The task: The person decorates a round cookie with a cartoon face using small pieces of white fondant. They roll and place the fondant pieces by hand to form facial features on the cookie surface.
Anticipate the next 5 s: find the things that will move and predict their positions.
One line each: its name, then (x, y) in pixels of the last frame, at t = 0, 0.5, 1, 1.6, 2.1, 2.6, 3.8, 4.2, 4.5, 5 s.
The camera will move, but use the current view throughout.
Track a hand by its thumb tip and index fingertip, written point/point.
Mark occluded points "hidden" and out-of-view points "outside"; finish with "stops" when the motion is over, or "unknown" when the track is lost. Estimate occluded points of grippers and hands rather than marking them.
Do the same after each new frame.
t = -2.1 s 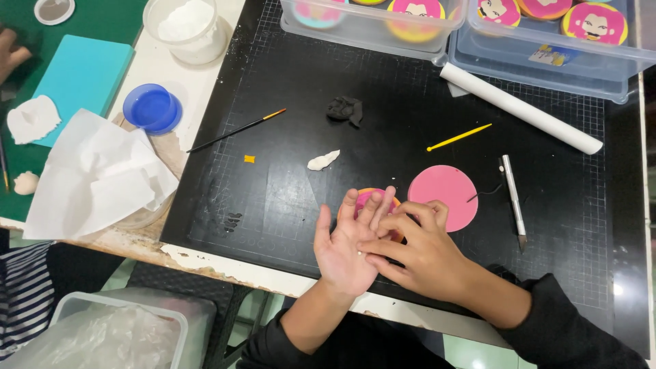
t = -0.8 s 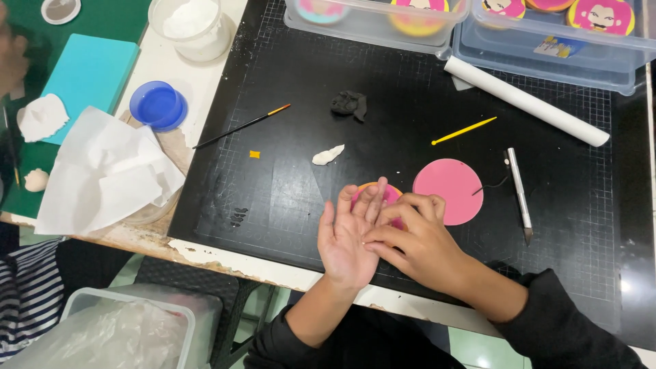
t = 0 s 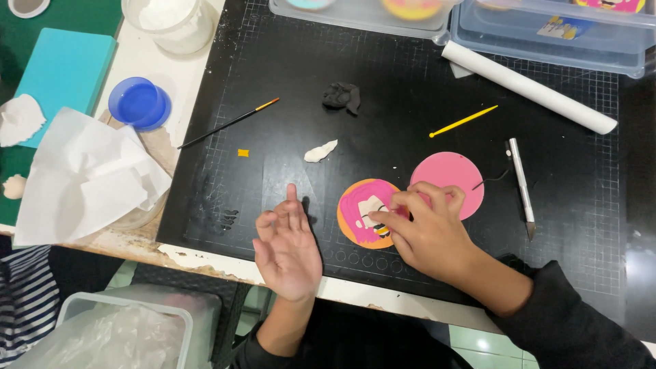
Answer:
left hand: (252, 241)/(273, 220) (254, 244)/(275, 222) (254, 246)/(274, 223) (253, 246)/(273, 224) (256, 246)/(276, 225) (256, 246)/(277, 225) (384, 255)/(357, 191) stops
right hand: (396, 226)/(378, 220) (397, 227)/(376, 226) (395, 229)/(375, 227) (398, 226)/(376, 220) (396, 225)/(374, 219) (396, 223)/(374, 220) (405, 219)/(377, 218) stops

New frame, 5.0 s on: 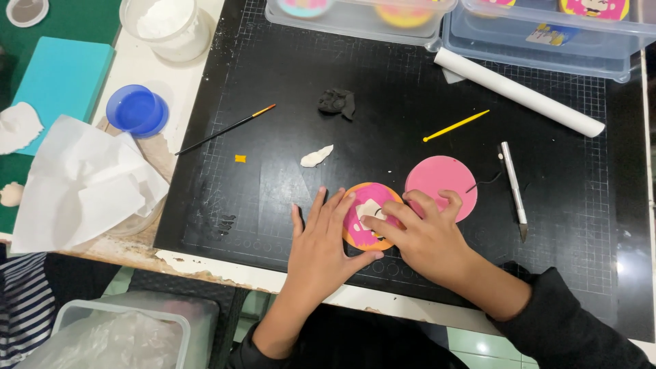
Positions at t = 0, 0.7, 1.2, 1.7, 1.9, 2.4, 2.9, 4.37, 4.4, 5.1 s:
white fondant lump: (317, 157) (317, 157) (317, 157) (317, 157) (317, 157) (317, 157) (317, 157) (387, 179) (386, 179) (378, 187)
left hand: (382, 256)/(353, 195) (380, 257)/(361, 209) (375, 252)/(360, 222) (380, 254)/(355, 225) (380, 253)/(354, 226) (380, 255)/(352, 222) (380, 255)/(351, 222) (397, 189)/(399, 177) (398, 190)/(400, 178) (401, 197)/(402, 190)
right hand: (398, 222)/(372, 222) (407, 215)/(378, 214) (403, 218)/(377, 219) (405, 213)/(374, 214) (405, 213)/(374, 212) (394, 214)/(371, 216) (393, 216)/(372, 222) (411, 177)/(402, 174) (410, 177)/(402, 176) (405, 191)/(398, 186)

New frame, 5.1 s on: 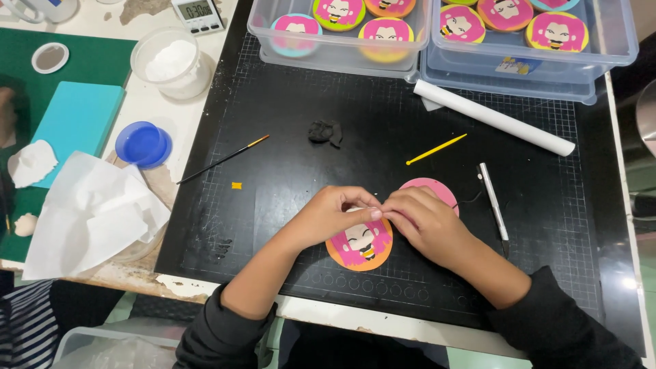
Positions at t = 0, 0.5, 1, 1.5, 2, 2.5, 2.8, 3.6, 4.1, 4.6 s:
white fondant lump: (361, 209) (357, 208) (323, 181) (314, 188) stops
left hand: (382, 218)/(384, 211) (378, 213)/(380, 209) (328, 186)/(326, 172) (336, 191)/(342, 182) (332, 220)/(352, 204) (325, 215)/(358, 208) (314, 216)/(349, 206) (308, 216)/(343, 199) stops
right hand: (388, 212)/(380, 208) (387, 214)/(385, 210) (399, 210)/(394, 209) (402, 211)/(387, 199) (376, 262)/(376, 254) (371, 273)/(358, 261) (374, 295)/(357, 266) (380, 310)/(358, 275) stops

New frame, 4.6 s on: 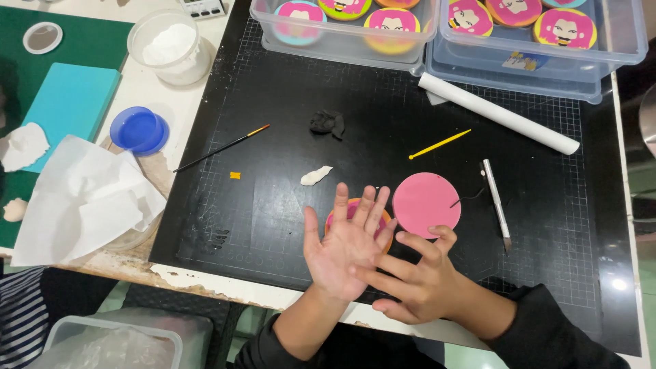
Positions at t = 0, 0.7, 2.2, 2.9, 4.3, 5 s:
tiny white fondant ball: hidden (358, 263) (383, 243) hidden hidden hidden
left hand: (308, 207)/(342, 188) (312, 206)/(346, 188) (376, 244)/(379, 241) (295, 217)/(309, 236) (357, 229)/(373, 224) (310, 217)/(342, 187)
right hand: (381, 302)/(358, 268) (381, 297)/(360, 261) (390, 236)/(391, 240) (363, 209)/(361, 208) (367, 231)/(356, 227) (381, 315)/(358, 276)

